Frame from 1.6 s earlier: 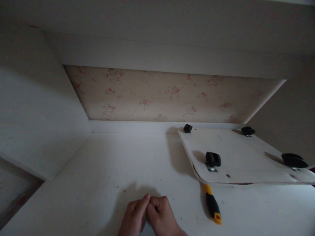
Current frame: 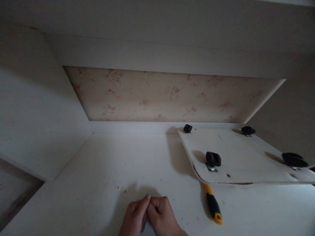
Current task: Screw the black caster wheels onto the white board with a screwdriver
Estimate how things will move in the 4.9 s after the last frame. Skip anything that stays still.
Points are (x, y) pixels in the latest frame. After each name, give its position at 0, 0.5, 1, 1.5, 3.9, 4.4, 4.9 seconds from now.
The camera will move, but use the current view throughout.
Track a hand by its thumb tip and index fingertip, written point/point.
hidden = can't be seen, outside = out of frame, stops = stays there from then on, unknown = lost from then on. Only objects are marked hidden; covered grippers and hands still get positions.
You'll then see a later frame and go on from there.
yellow and black screwdriver: (212, 200) (212, 200) (212, 200) (212, 200) (221, 204) (266, 220) hidden
white board with black caster wheels: (235, 155) (235, 155) (235, 155) (235, 155) (235, 155) (235, 153) (228, 166)
left hand: (150, 194)/(141, 217) (149, 194)/(142, 219) (149, 194)/(141, 218) (150, 194)/(141, 218) (186, 187)/(180, 204) (210, 169)/(206, 175) (198, 193)/(196, 201)
right hand: (147, 206)/(148, 225) (145, 204)/(145, 225) (146, 204)/(145, 224) (145, 204)/(145, 226) (223, 217)/(216, 201) unknown

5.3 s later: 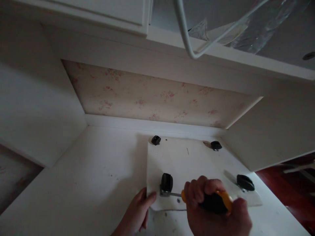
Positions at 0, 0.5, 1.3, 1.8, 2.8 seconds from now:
yellow and black screwdriver: (207, 200) (183, 197) (179, 203) (175, 187) (179, 181)
left hand: (156, 192)/(156, 199) (156, 192)/(157, 196) (156, 192)/(156, 195) (151, 188)/(149, 176) (171, 187)/(170, 183)
right hand: (241, 199)/(208, 195) (216, 199)/(192, 197) (212, 193)/(189, 194) (186, 170)/(174, 181) (163, 172)/(175, 170)

